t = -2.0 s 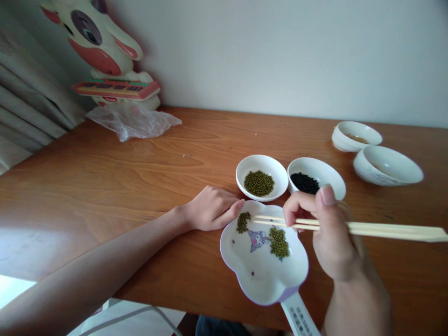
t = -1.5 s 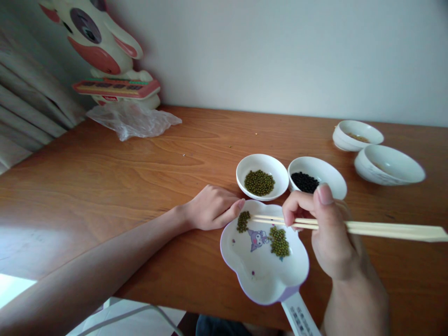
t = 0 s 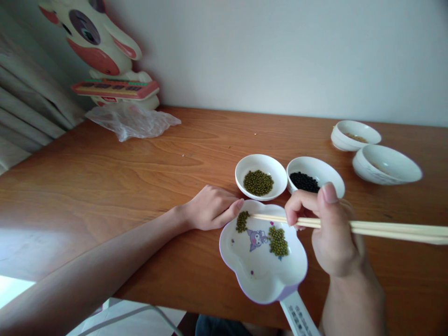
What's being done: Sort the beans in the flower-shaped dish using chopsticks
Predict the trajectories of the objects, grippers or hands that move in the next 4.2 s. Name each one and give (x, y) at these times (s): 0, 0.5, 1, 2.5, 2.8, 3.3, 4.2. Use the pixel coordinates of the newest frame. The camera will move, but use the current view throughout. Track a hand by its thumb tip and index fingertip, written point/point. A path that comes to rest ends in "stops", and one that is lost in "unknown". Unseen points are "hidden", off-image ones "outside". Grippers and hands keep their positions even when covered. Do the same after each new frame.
pair of wooden chopsticks: (353, 227) (360, 229) (345, 226) (359, 212) (353, 214) (357, 229) (341, 228)
right hand: (322, 189)/(295, 232) (334, 190)/(298, 231) (317, 189)/(291, 230) outside/(357, 214) outside/(354, 218) (327, 192)/(297, 240) (306, 194)/(291, 240)

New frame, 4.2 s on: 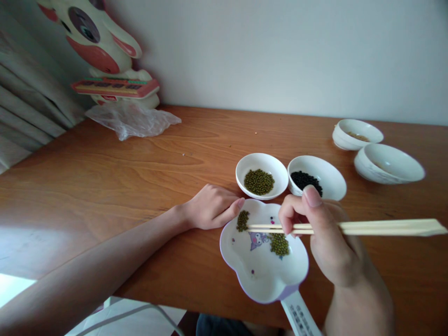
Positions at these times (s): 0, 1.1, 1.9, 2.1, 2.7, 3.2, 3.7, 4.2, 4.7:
pair of wooden chopsticks: (344, 228) (376, 241) (341, 237) (340, 237) (342, 241) (341, 239) (345, 239) (349, 211) (354, 231)
right hand: (308, 193)/(292, 239) (378, 194)/(320, 239) (297, 199)/(284, 242) (294, 199)/(285, 244) (306, 199)/(291, 245) (299, 201)/(289, 245) (305, 197)/(291, 246) outside/(338, 210) (328, 188)/(293, 231)

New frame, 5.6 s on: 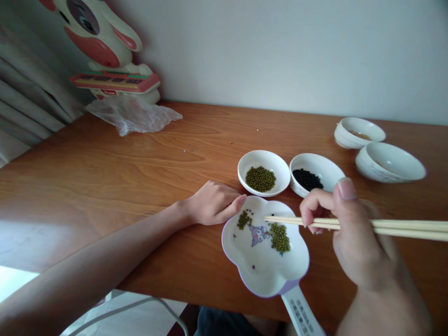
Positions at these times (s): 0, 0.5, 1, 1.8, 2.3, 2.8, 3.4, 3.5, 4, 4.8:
pair of wooden chopsticks: (372, 226) (372, 229) (354, 226) (358, 226) (355, 226) (360, 227) (355, 225) (353, 225) (366, 227) outside
right hand: (343, 185)/(313, 232) (340, 185)/(306, 228) (323, 189)/(296, 228) (326, 188)/(297, 228) (324, 188)/(298, 228) (327, 187)/(299, 230) (325, 186)/(294, 228) (326, 187)/(295, 227) (342, 186)/(303, 230) outside/(347, 228)

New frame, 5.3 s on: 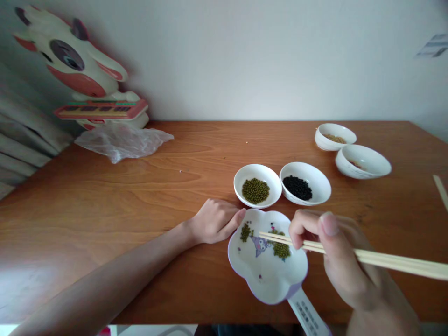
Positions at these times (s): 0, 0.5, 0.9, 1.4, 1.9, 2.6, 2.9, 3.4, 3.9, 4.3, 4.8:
pair of wooden chopsticks: (355, 255) (327, 245) (327, 246) (329, 243) (328, 246) (332, 248) (325, 246) (324, 244) (338, 217) (340, 242) (319, 238)
green mung bean: hidden hidden hidden hidden hidden hidden hidden (247, 232) (268, 183) hidden hidden
right hand: (323, 222)/(306, 254) (298, 215)/(290, 248) (294, 215)/(286, 248) (295, 215)/(288, 245) (291, 216)/(287, 249) (299, 215)/(290, 249) (290, 214)/(285, 248) (293, 215)/(285, 248) (433, 204)/(329, 216) (326, 211)/(296, 243) (291, 210)/(281, 240)

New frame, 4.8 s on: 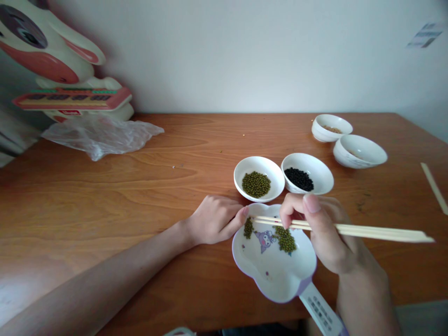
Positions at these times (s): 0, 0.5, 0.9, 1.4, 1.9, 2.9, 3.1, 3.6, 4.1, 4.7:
pair of wooden chopsticks: (337, 229) (370, 231) (369, 212) (359, 227) (344, 228) (356, 209) (357, 215) (354, 227) (347, 227) (338, 226)
green mung bean: hidden hidden hidden hidden (257, 224) (275, 175) hidden hidden hidden hidden
right hand: (306, 200)/(291, 233) (386, 196)/(319, 233) (445, 182)/(336, 209) (326, 196)/(304, 237) (311, 197)/(296, 236) (409, 210)/(315, 217) (421, 194)/(328, 217) (324, 194)/(298, 234) (312, 196)/(296, 234) (305, 195)/(290, 233)

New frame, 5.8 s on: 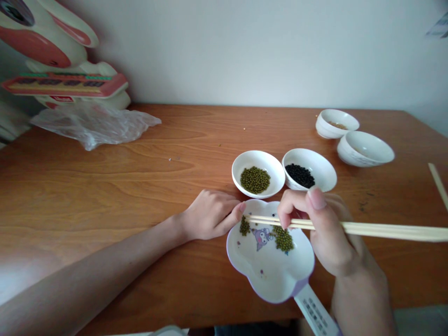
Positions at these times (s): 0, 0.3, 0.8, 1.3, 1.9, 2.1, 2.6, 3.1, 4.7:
pair of wooden chopsticks: (346, 228) (350, 229) (361, 227) (353, 227) (359, 231) (353, 231) (354, 230) (369, 209) (355, 241)
green mung bean: hidden hidden hidden hidden hidden hidden (251, 221) (277, 177) hidden
right hand: (311, 193)/(291, 235) (315, 193)/(292, 234) (327, 192)/(299, 233) (318, 191)/(294, 232) (324, 193)/(299, 237) (316, 194)/(296, 236) (316, 193)/(294, 237) outside/(357, 210) (331, 202)/(307, 245)

